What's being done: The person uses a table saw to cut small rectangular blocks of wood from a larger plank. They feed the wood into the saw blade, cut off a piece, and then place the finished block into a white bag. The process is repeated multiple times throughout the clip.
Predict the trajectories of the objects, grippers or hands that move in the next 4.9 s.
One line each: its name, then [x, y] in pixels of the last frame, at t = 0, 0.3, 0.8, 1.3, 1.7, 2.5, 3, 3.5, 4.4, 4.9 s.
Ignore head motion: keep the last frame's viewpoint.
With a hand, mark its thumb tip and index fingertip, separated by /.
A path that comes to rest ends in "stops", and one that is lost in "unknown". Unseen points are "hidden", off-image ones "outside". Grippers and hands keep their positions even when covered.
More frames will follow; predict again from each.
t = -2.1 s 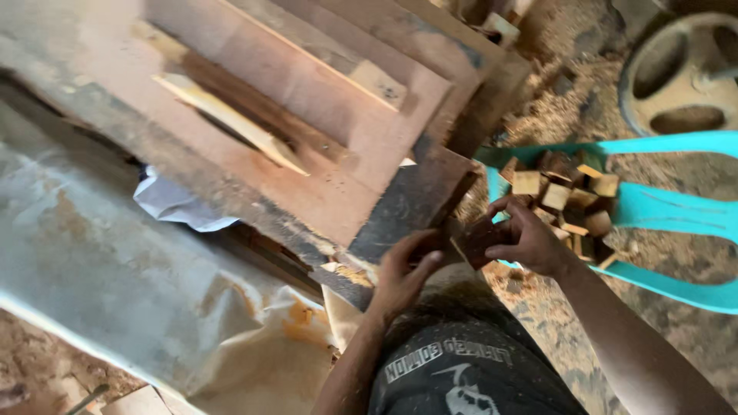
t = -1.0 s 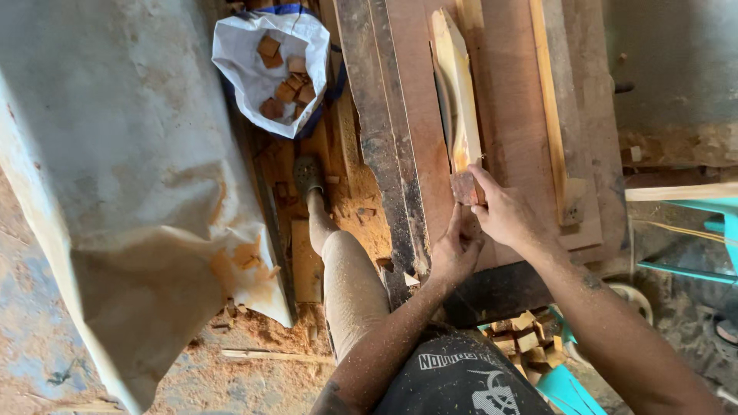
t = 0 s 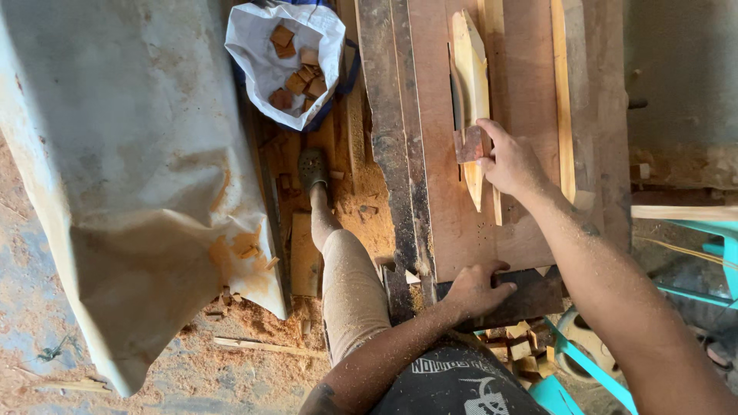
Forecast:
brown wood block with pale cut faces: [472, 144] [482, 113] [483, 241] [490, 239] [477, 199] [478, 134] [490, 233] [490, 222] [480, 148] [492, 254]
left hand: [513, 287]/[505, 263] [510, 287]/[503, 268] [467, 235]/[477, 229] [472, 228]/[466, 211] [486, 248]/[457, 205] [503, 277]/[496, 256] [468, 230]/[475, 228] [471, 234]/[464, 217] [528, 290]/[524, 268] [485, 259]/[494, 262]
right hand: [480, 161]/[480, 121] [481, 132]/[480, 92] [495, 263]/[507, 233] [497, 252]/[488, 208] [483, 216]/[486, 172] [483, 148]/[485, 108] [492, 250]/[511, 218] [499, 235]/[500, 194] [486, 158]/[492, 118] [493, 262]/[508, 230]

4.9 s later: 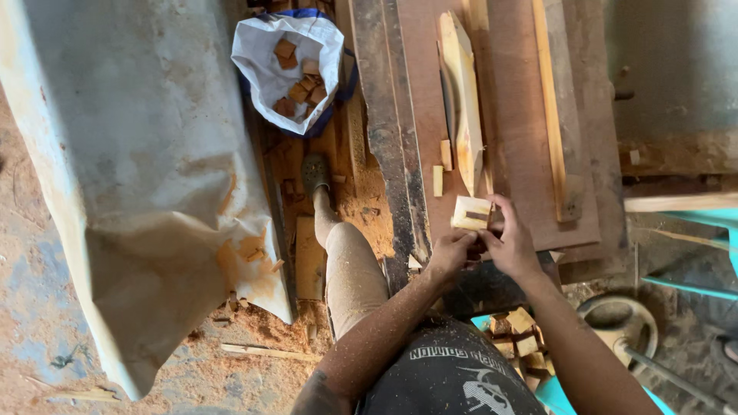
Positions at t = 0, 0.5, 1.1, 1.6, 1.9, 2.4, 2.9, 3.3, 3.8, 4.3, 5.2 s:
brown wood block with pale cut faces: [472, 213] [476, 223] [475, 185] [454, 164] [449, 147] [449, 124] [456, 123] [487, 240] [364, 140] hidden hidden
pale wood offcut: [438, 181] [438, 181] [437, 196] [430, 212] [430, 212] [430, 212] [430, 212] [430, 212] [430, 212] hidden hidden
tan wood offcut: [446, 154] [446, 154] [445, 172] [450, 288] [450, 288] [450, 288] [450, 288] [450, 288] [450, 288] [461, 283] hidden
left hand: [473, 230]/[482, 234] [461, 215]/[472, 207] [454, 218]/[448, 199] [475, 216]/[448, 181] [473, 201]/[448, 165] [496, 247]/[483, 214] [479, 254]/[472, 236] [462, 250]/[466, 245] [406, 217]/[404, 205] [475, 244]/[477, 216] [396, 307]/[388, 294]
right hand: [478, 228]/[489, 196] [493, 233]/[483, 193] [488, 199]/[491, 160] [465, 178]/[468, 142] [461, 161]/[464, 125] [462, 133]/[461, 99] [466, 138]/[463, 109] [495, 258]/[502, 218] [508, 285]/[508, 261] [468, 301]/[472, 277] [522, 335]/[504, 340]

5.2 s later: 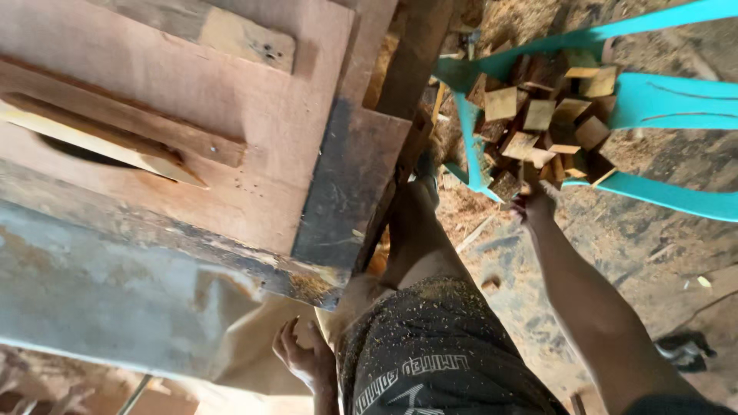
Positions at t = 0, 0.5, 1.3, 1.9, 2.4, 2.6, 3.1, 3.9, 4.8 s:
orange wood block: hidden [368, 274] [204, 230] [159, 215] [131, 187] [106, 180] [249, 232] [192, 218] [145, 187]
left hand: [313, 325]/[297, 322] [352, 296]/[355, 264] [249, 252]/[228, 234] [239, 245]/[221, 223] [278, 259]/[271, 229] [282, 257]/[282, 232] [244, 248]/[254, 227] [256, 243]/[221, 225] [255, 265]/[266, 262]
right hand: [526, 175]/[518, 193] [376, 307]/[367, 241] [215, 243]/[170, 213] [178, 222]/[136, 196] [147, 190]/[105, 168] [128, 190]/[87, 168] [248, 267]/[221, 241] [202, 229]/[158, 205] [159, 187]/[115, 166]

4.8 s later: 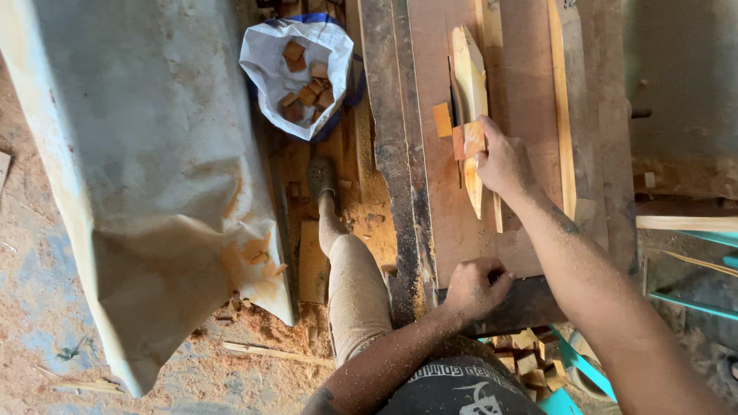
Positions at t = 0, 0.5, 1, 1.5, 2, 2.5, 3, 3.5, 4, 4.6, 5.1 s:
orange wood block: [469, 141] [497, 221] [484, 233] [476, 190] [478, 157] [489, 239] [486, 257] [474, 203] [475, 171] [483, 215] [432, 252]
left hand: [510, 275]/[503, 277] [478, 248]/[482, 245] [464, 222]/[474, 223] [492, 243]/[472, 202] [515, 282]/[506, 255] [480, 259]/[486, 253] [470, 245]/[480, 231] [493, 257]/[470, 218] [503, 242]/[483, 206] [490, 312]/[486, 304] [430, 259]/[431, 250]
right hand: [480, 154]/[484, 116] [496, 239]/[512, 204] [499, 253]/[497, 207] [487, 206]/[491, 168] [485, 169]/[491, 130] [493, 261]/[509, 233] [502, 270]/[496, 228] [482, 223]/[490, 184] [479, 186]/[488, 147] [492, 231]/[494, 195] [487, 330]/[508, 288]

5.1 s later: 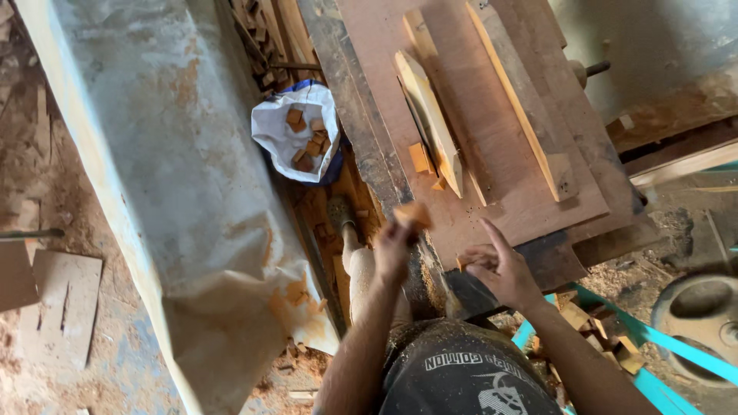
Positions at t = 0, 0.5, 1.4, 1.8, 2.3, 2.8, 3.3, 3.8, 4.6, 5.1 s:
orange wood block: [412, 217] [400, 194] [389, 205] [353, 218] hidden hidden hidden hidden hidden hidden
orange wood offcut: [419, 158] [440, 216] [467, 282] [439, 267] [446, 298] hidden hidden hidden hidden hidden
thin orange wood offcut: [429, 161] [429, 161] [429, 161] [427, 213] [424, 274] hidden hidden hidden hidden hidden
left hand: [410, 222]/[413, 217] [394, 175]/[396, 166] [376, 204]/[379, 193] [334, 214]/[338, 204] [407, 233]/[402, 223] [450, 305]/[452, 266] [389, 287]/[378, 265] [438, 306]/[430, 272] [445, 301]/[436, 271] [524, 316]/[524, 303]
right hand: [472, 268]/[482, 225] [503, 289]/[506, 268] [484, 256]/[501, 229] [447, 270]/[443, 236] [467, 284]/[465, 264] [464, 219]/[465, 175] [491, 343]/[489, 342] [528, 313]/[551, 332] [567, 333]/[567, 329] [574, 314]/[548, 305]

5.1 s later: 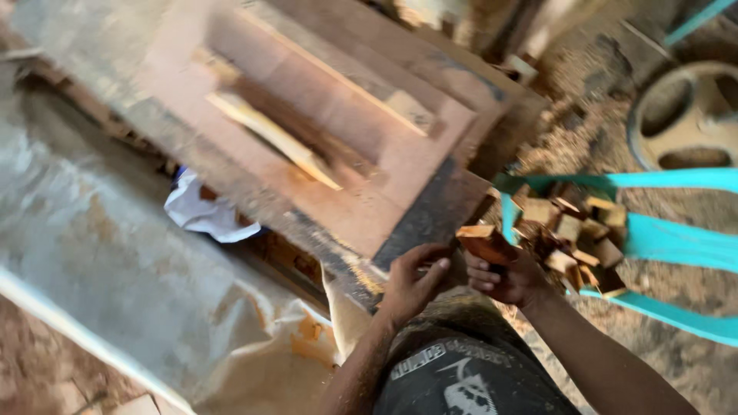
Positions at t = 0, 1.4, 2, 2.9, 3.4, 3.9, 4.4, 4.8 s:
reddish wood block: [485, 243] [311, 186] [286, 160] [327, 193] [337, 202] [319, 180] [293, 165] [273, 142]
left hand: [442, 266]/[442, 250] [360, 217]/[322, 197] [352, 208]/[319, 189] [331, 205]/[346, 194] [328, 199]/[333, 184] [358, 211]/[324, 192] [340, 200]/[317, 188] [348, 215]/[345, 202]
right hand: [495, 234]/[468, 238] [319, 196]/[295, 165] [301, 167]/[274, 139] [335, 213]/[325, 184] [348, 208]/[314, 182] [327, 188]/[300, 160] [308, 167]/[280, 142] [285, 143]/[260, 120]

